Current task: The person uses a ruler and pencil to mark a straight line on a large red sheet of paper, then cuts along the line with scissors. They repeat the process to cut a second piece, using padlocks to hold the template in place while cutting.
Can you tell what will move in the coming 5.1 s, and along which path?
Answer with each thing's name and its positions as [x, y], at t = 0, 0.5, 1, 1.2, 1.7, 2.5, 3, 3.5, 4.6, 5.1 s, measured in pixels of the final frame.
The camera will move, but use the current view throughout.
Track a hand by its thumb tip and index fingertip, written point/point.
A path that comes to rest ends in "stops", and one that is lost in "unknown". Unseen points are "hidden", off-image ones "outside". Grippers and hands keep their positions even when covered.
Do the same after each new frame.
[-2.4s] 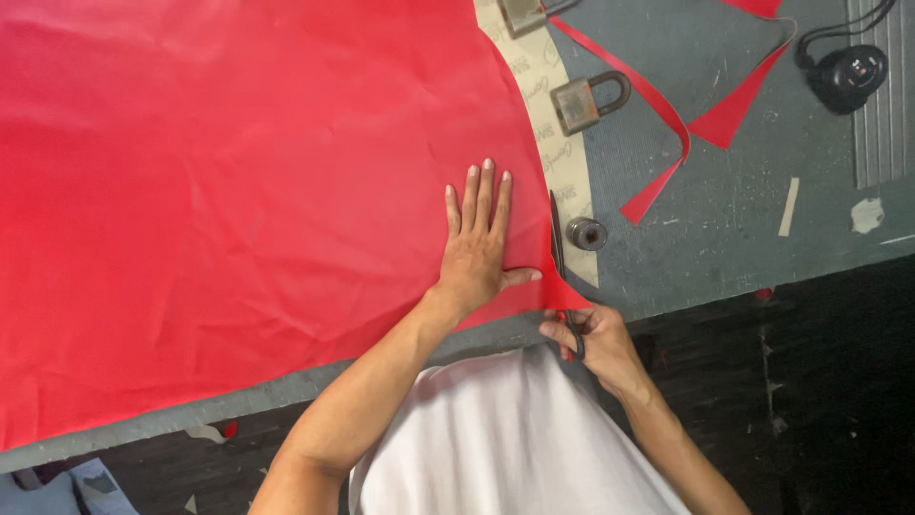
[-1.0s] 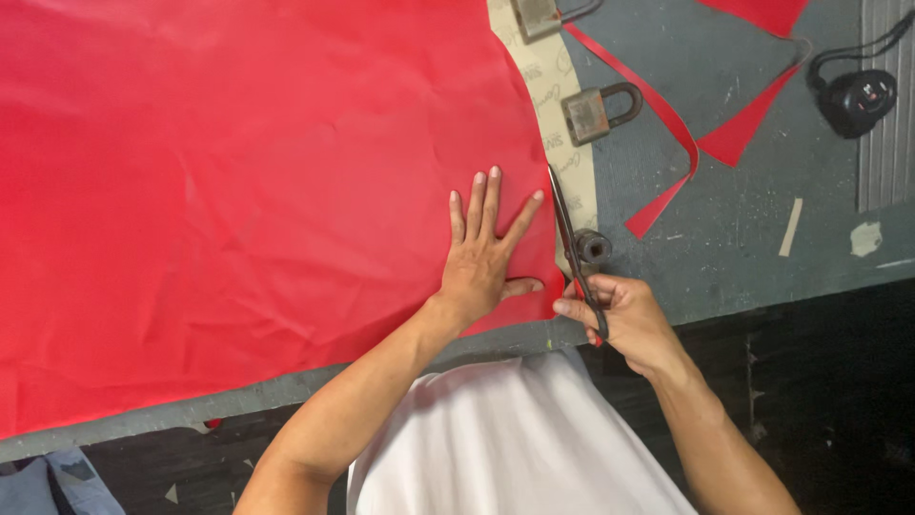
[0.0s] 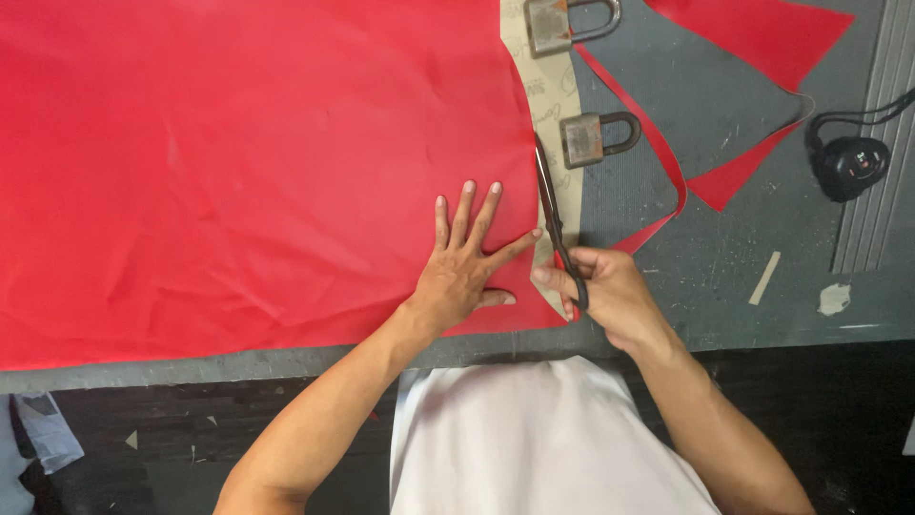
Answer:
scissors with red and black handles: [556, 233] [558, 205] [554, 180] [556, 180] [561, 152] [574, 121] [605, 328] [578, 357] [550, 150] [543, 107]
large red sheet: [257, 172] [257, 172] [257, 172] [257, 172] [257, 172] [257, 172] [257, 172] [257, 172] [205, 109] [203, 116]
left hand: [514, 306]/[542, 230] [511, 307]/[540, 230] [507, 311]/[534, 232] [506, 311]/[533, 232] [504, 311]/[531, 233] [508, 303]/[534, 227] [477, 256]/[500, 193] [473, 263]/[503, 173] [408, 208]/[386, 188] [399, 214]/[381, 197]
right hand: [540, 274]/[544, 280] [541, 248]/[545, 256] [543, 228]/[546, 231] [543, 226]/[547, 226] [551, 198]/[555, 197] [563, 183]/[574, 172] [569, 371]/[582, 360] [544, 401]/[553, 389] [529, 199]/[535, 202] [515, 149]/[522, 156]

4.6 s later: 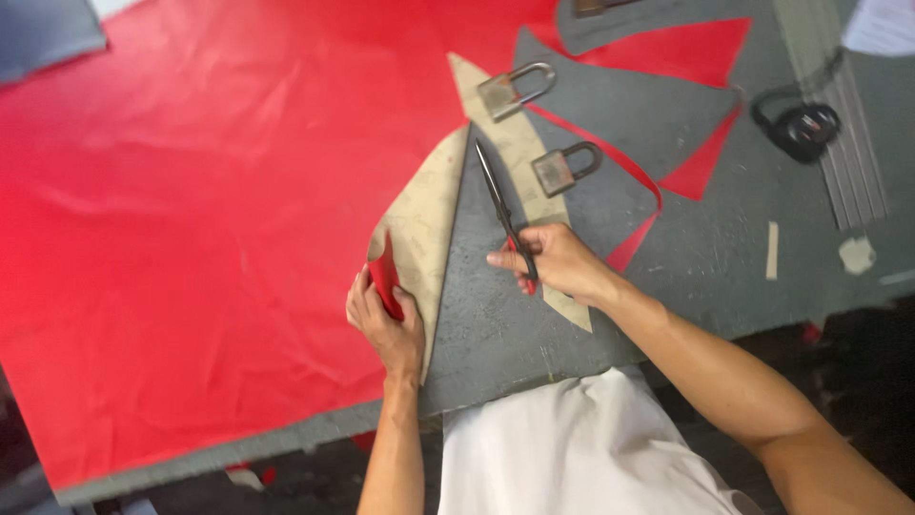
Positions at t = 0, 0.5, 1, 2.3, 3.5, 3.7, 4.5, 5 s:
scissors with red and black handles: [505, 217] [489, 186] [484, 179] [474, 136] [679, 192] [692, 211] [698, 226] [698, 226]
large red sheet: [236, 236] [213, 239] [225, 224] [200, 251] [489, 164] stops
curved beige template: [532, 179] [532, 179] [532, 179] [532, 179] [541, 168] [544, 162] [459, 272] [498, 201]
small round metal weight: [545, 316] [545, 316] [545, 316] [545, 316] [612, 265] [625, 259] stops
left hand: [400, 286]/[379, 273] [393, 292]/[376, 280] [393, 292]/[375, 278] [395, 294]/[381, 285] [614, 287]/[611, 235] [597, 288]/[581, 224] [389, 223]/[426, 194] [496, 170]/[493, 129]
right hand: [495, 259]/[505, 262] [477, 222]/[487, 228] [473, 219]/[483, 225] [460, 168]/[474, 177] [649, 245]/[691, 223] [670, 263]/[717, 216] [872, 186]/[889, 168] [862, 209]/[882, 189]

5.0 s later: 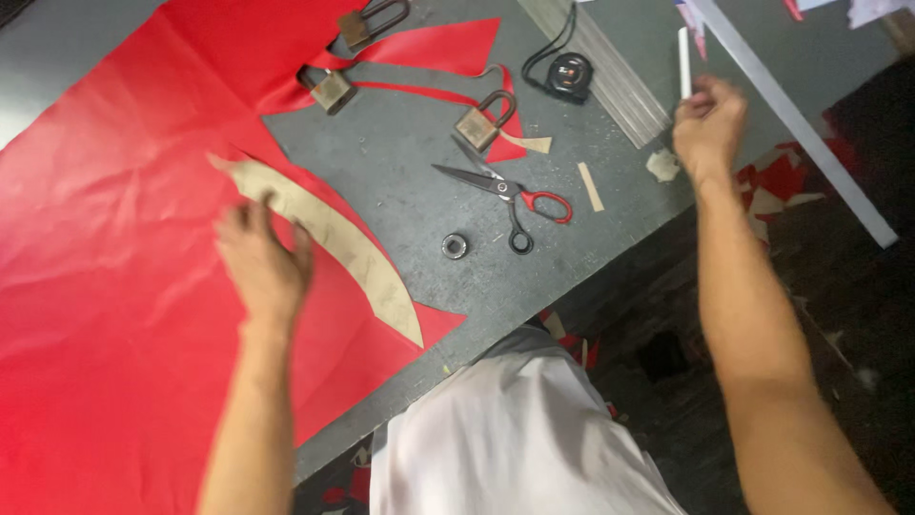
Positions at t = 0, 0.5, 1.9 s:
curved beige template: [336, 240] [353, 227] hidden
white marking pencil: [685, 64] [653, 183] [247, 440]
left hand: [302, 221]/[275, 187] [401, 285]/[373, 262] [343, 397]/[285, 348]
right hand: [683, 107]/[691, 82] [650, 208]/[653, 188] [320, 386]/[309, 375]

